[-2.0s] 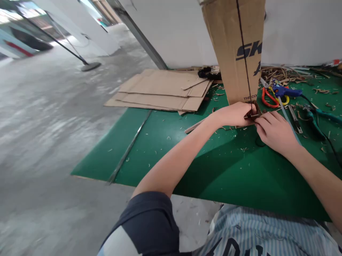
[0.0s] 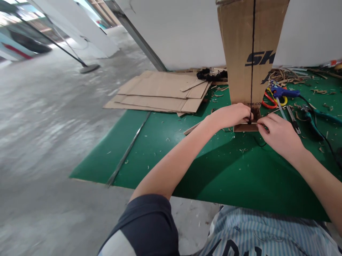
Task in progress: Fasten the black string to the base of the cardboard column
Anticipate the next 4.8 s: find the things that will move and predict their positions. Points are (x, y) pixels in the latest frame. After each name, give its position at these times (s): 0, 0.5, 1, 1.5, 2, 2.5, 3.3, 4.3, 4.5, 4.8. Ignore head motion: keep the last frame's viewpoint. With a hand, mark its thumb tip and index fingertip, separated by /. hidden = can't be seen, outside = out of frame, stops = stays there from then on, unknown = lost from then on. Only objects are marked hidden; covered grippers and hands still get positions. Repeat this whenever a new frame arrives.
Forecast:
tall cardboard column: (250, 60) (245, 61) (243, 60) (242, 61) (239, 60) (233, 60) (235, 60) (239, 60) (240, 60) (236, 60)
black string: (252, 65) (250, 67) (248, 66) (249, 67) (247, 66) (242, 65) (243, 65) (247, 64) (247, 65) (243, 64)
left hand: (246, 120)/(251, 126) (247, 118)/(253, 125) (247, 117)/(253, 124) (247, 117)/(256, 123) (248, 120)/(255, 125) (250, 122)/(258, 119) (253, 118)/(257, 119) (255, 116)/(258, 111) (257, 115)/(259, 110) (256, 113)/(259, 114)
right hand: (261, 124)/(257, 126) (258, 132)/(256, 135) (253, 135)/(252, 125) (250, 136)/(254, 126) (250, 135)/(254, 122) (248, 136)/(249, 125) (250, 130)/(245, 125) (261, 117)/(258, 113) (262, 116)/(260, 117) (265, 118)/(261, 120)

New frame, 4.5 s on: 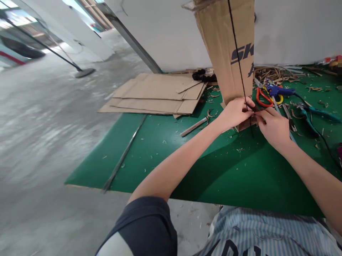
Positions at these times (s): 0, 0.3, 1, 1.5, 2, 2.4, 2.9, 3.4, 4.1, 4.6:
tall cardboard column: (232, 60) (228, 59) (233, 59) (238, 60) (239, 59) (241, 60) (240, 59) (228, 57) (231, 58) (236, 60)
black string: (240, 64) (236, 64) (243, 64) (247, 65) (247, 65) (248, 65) (248, 66) (236, 66) (236, 65) (240, 66)
left hand: (252, 114)/(254, 110) (252, 113)/(255, 113) (252, 113)/(255, 113) (252, 113)/(256, 115) (254, 118)/(257, 119) (255, 121)/(258, 122) (248, 120)/(255, 120) (240, 113)/(245, 114) (236, 118)/(246, 116) (242, 118)/(251, 122)
right hand: (258, 115)/(255, 116) (260, 117)/(257, 119) (272, 123)/(273, 124) (254, 144)/(255, 145) (244, 151)/(247, 154) (246, 151)/(249, 156) (241, 151)/(248, 154) (243, 147)/(248, 151) (261, 127)/(267, 121) (253, 130)/(254, 132)

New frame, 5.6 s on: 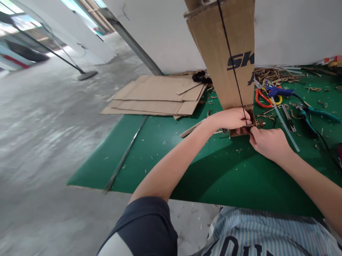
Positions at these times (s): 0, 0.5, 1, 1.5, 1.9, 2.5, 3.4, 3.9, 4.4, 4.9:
tall cardboard column: (230, 64) (232, 64) (233, 63) (230, 64) (222, 64) (233, 64) stops
black string: (235, 70) (238, 70) (238, 68) (234, 69) (229, 68) (242, 70) stops
left hand: (249, 126)/(249, 132) (246, 130)/(250, 131) (245, 129)/(248, 132) (245, 129)/(249, 131) (250, 120)/(253, 121) (246, 122)/(252, 123) (247, 124)/(254, 124) (244, 131)/(247, 133) (244, 131)/(244, 130) (244, 127)/(247, 128)
right hand: (255, 134)/(257, 136) (254, 128)/(258, 133) (256, 129)/(255, 129) (257, 132)/(258, 135) (258, 127)/(254, 121) (260, 124)/(255, 107) (252, 125)/(254, 122) (247, 132)/(252, 131) (251, 127)/(250, 128) (257, 125)/(256, 126)

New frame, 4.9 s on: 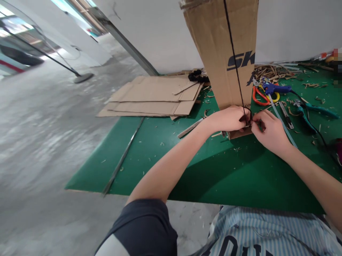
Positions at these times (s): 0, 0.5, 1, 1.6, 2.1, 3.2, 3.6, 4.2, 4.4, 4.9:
left hand: (242, 125)/(245, 127) (246, 124)/(252, 119) (243, 122)/(254, 117) (244, 123)/(254, 121) (244, 121)/(253, 123) (253, 117)/(254, 118) (253, 120)/(253, 119) (257, 116)/(257, 109) (257, 116)/(258, 109) (257, 118)/(258, 115)
right hand: (254, 123)/(253, 125) (255, 122)/(252, 124) (252, 120)/(250, 119) (255, 120)/(253, 123) (254, 121)/(255, 123) (257, 119)/(256, 120) (260, 120)/(260, 122) (254, 120)/(254, 112) (257, 117)/(256, 116) (261, 117)/(262, 121)

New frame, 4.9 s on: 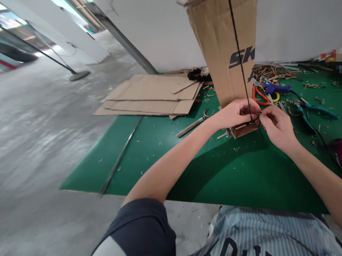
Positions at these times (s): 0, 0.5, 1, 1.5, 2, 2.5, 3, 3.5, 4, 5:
tall cardboard column: (229, 63) (227, 63) (229, 62) (218, 62) (219, 63) (220, 62) (221, 62) (230, 61) (226, 61) (224, 62)
black string: (242, 68) (239, 68) (241, 69) (231, 67) (231, 68) (232, 68) (231, 69) (240, 68) (237, 67) (233, 67)
left hand: (257, 117)/(258, 114) (244, 124)/(253, 125) (254, 127)/(249, 127) (243, 120)/(245, 117) (245, 120)/(246, 119) (242, 122)/(246, 119) (238, 121)/(249, 118) (243, 122)/(247, 123) (246, 122)/(251, 123) (250, 125)/(249, 130)
right hand: (261, 116)/(262, 121) (263, 112)/(265, 117) (257, 119)/(258, 123) (260, 120)/(262, 125) (266, 114)/(270, 120) (256, 121)/(259, 125) (251, 131)/(253, 134) (248, 132)/(249, 137) (247, 134)/(248, 136) (251, 125)/(257, 133)

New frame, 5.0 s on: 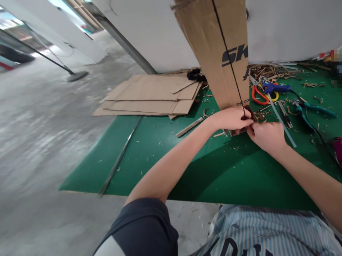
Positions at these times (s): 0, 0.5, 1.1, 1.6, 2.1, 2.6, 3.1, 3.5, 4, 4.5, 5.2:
black string: (232, 67) (239, 66) (229, 66) (230, 67) (228, 66) (234, 65) (239, 65) (234, 64) (232, 64) (233, 64) (236, 65)
left hand: (250, 124)/(248, 129) (249, 126)/(248, 128) (246, 121)/(252, 121) (246, 117)/(252, 118) (245, 120)/(249, 123) (248, 115)/(251, 115) (245, 119)/(252, 118) (250, 119)/(250, 113) (249, 118)/(246, 112) (250, 119)/(248, 113) (244, 118)/(250, 116)
right hand: (251, 125)/(256, 133) (251, 131)/(255, 134) (252, 130)/(254, 127) (251, 129)/(250, 125) (255, 128)/(248, 127) (261, 122)/(253, 121) (258, 122)/(251, 123) (255, 118)/(249, 118) (253, 118)/(249, 118) (253, 119)/(248, 116) (253, 120)/(249, 120)

